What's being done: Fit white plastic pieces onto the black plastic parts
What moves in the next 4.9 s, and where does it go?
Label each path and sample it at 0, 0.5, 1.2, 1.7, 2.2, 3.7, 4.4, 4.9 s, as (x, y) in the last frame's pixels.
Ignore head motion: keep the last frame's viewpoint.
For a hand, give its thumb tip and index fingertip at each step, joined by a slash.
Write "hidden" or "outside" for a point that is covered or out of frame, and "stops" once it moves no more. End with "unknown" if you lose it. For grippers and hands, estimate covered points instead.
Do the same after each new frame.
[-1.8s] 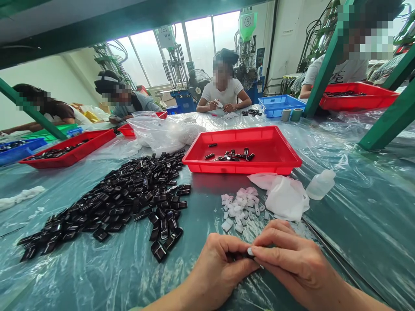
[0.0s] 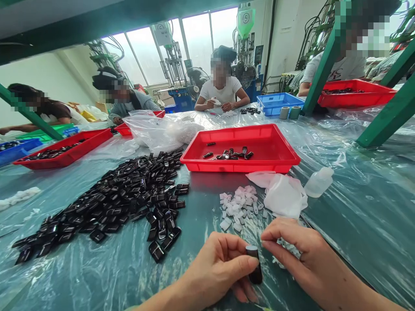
black plastic part: (254, 265) (260, 273) (256, 269) (247, 259) (247, 248) (255, 263) (222, 194) hidden
small white plastic piece: (252, 248) (260, 267) (255, 262) (243, 240) (232, 243) hidden hidden hidden
left hand: (265, 260)/(259, 269) (266, 284)/(260, 297) (261, 276)/(256, 286) (258, 250)/(248, 242) (258, 250)/(250, 240) (261, 267)/(260, 255) (220, 190)/(223, 185) (222, 158)/(220, 153)
right hand: (266, 241)/(267, 253) (266, 256)/(265, 276) (266, 263)/(256, 275) (274, 241)/(277, 256) (269, 239)/(263, 246) (268, 269)/(263, 260) (258, 248)/(254, 250) unknown

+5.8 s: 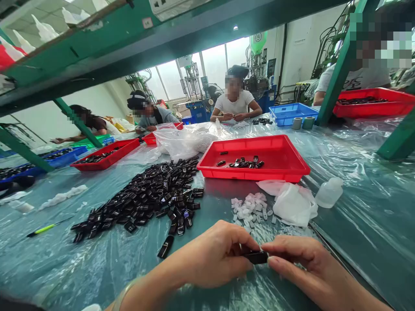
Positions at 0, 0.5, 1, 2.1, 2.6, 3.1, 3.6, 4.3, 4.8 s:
black plastic part: (255, 257) (264, 251) (265, 254) (241, 225) (253, 237) (255, 241) (270, 257) (274, 263) (271, 264)
translucent squeeze bottle: (329, 193) (329, 193) (329, 193) (329, 193) (329, 193) (314, 206) (294, 224) (291, 238) (292, 242)
left hand: (251, 265)/(263, 261) (266, 240)/(257, 238) (270, 240)/(259, 254) (243, 222)/(239, 237) (261, 243)/(259, 245) (268, 249)/(265, 249) (277, 271)/(274, 267) (281, 276)/(280, 280) (279, 282)/(280, 282)
right hand: (266, 259)/(263, 262) (271, 274)/(290, 290) (273, 281)/(286, 297) unknown

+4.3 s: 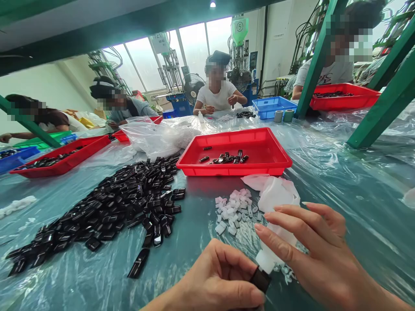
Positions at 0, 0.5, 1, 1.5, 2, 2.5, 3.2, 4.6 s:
black plastic part: (260, 280) (258, 281) (260, 282) (259, 281) (260, 284) (260, 283) (261, 285) (243, 253)
translucent squeeze bottle: (278, 242) (278, 246) (278, 243) (279, 245) (277, 244) (277, 246) (277, 244) (294, 192)
left hand: (268, 296)/(267, 293) (267, 303)/(268, 296) (269, 300)/(268, 300) (267, 298)/(267, 296) (270, 303)/(267, 303) (269, 302)/(265, 303) (272, 305)/(266, 305) (258, 270)/(253, 260)
right hand: (290, 237)/(259, 233) (285, 241)/(260, 241) (293, 254)/(260, 240) (289, 243)/(261, 241) (283, 236)/(260, 238) (282, 237)/(260, 240) (286, 235)/(261, 237) (281, 199)/(282, 187)

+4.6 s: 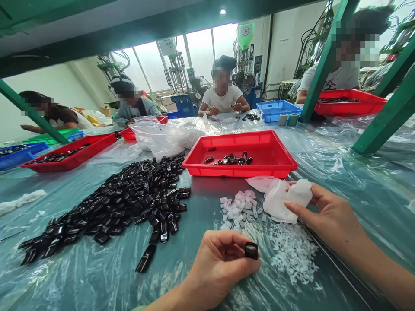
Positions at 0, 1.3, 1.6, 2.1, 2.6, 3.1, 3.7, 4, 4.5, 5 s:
black plastic part: (251, 251) (248, 247) (247, 249) (248, 248) (253, 253) (252, 255) (253, 257) (253, 257) (256, 261) (250, 259)
translucent squeeze bottle: (300, 194) (326, 183) stops
left hand: (266, 267)/(260, 257) (260, 260)/(256, 255) (258, 259)/(256, 255) (262, 260)/(256, 256) (266, 265)/(261, 265) (265, 265)/(261, 264) (268, 268)/(261, 260) (267, 267)/(260, 260) (269, 272)/(261, 268) (269, 268)/(264, 271)
right hand: (287, 200)/(288, 189) (314, 180)/(318, 179) (318, 173)/(335, 165) (278, 240)/(282, 255) (277, 231)/(279, 244) (275, 241)/(273, 251) (268, 216)/(265, 219) (271, 218)/(266, 223) (267, 251)/(262, 260) (265, 258)/(253, 261)

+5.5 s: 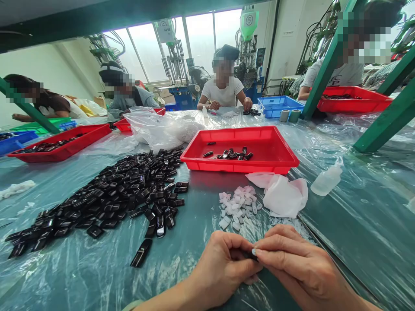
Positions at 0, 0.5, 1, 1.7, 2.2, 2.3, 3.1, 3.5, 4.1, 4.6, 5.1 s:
black plastic part: (248, 255) (247, 256) (247, 256) (253, 256) (253, 259) (254, 261) (255, 262) (255, 261) (250, 249) stops
small white plastic piece: (254, 251) (254, 253) (253, 252) (256, 253) (257, 258) (258, 259) (262, 262) (262, 261) (247, 232) stops
left hand: (271, 265)/(262, 266) (273, 266)/(263, 265) (272, 263)/(263, 266) (266, 268)/(260, 264) (262, 270)/(259, 262) (263, 272)/(262, 266) (265, 275)/(267, 273) (269, 272)/(268, 270) (254, 230)/(251, 257) (255, 235)/(252, 257) (246, 224)/(251, 256)
right hand: (265, 258)/(254, 263) (265, 263)/(252, 260) (264, 260)/(251, 262) (273, 246)/(274, 260) (272, 242)/(276, 258) (269, 247)/(277, 262) (265, 264)/(267, 264) (264, 260)/(264, 258) (268, 226)/(293, 249) (271, 248)/(255, 237) (264, 235)/(268, 249)

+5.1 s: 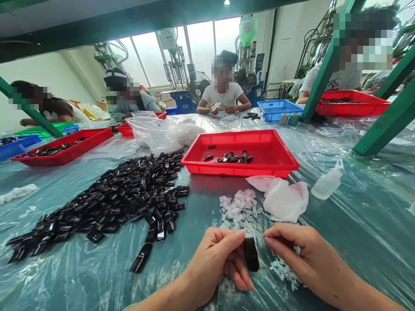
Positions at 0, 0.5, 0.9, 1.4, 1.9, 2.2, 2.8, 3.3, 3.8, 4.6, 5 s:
black plastic part: (251, 254) (253, 259) (254, 260) (259, 265) (256, 251) (227, 199) (225, 153) hidden hidden hidden hidden
black plastic part: hidden hidden hidden hidden hidden hidden hidden hidden (175, 218) (248, 240) (248, 244)
small white plastic piece: (249, 237) (258, 259) (259, 260) (265, 261) (259, 246) (228, 194) hidden hidden hidden hidden hidden
left hand: (247, 228)/(252, 261) (265, 263)/(268, 262) (263, 262)/(268, 261) (267, 274)/(269, 275) (262, 258)/(259, 260) (234, 204)/(232, 211) (230, 146)/(227, 147) (167, 217)/(181, 216) (178, 224)/(186, 224) (240, 222)/(263, 231) (240, 224)/(263, 234)
right hand: (265, 239)/(269, 254) (274, 222)/(269, 222) (281, 208)/(274, 199) (273, 258)/(268, 272) (274, 236)/(264, 236) (284, 211)/(277, 210) (281, 209)/(273, 204) (280, 210)/(278, 204) (284, 212)/(278, 202) (270, 259)/(254, 223) (272, 255)/(253, 226)

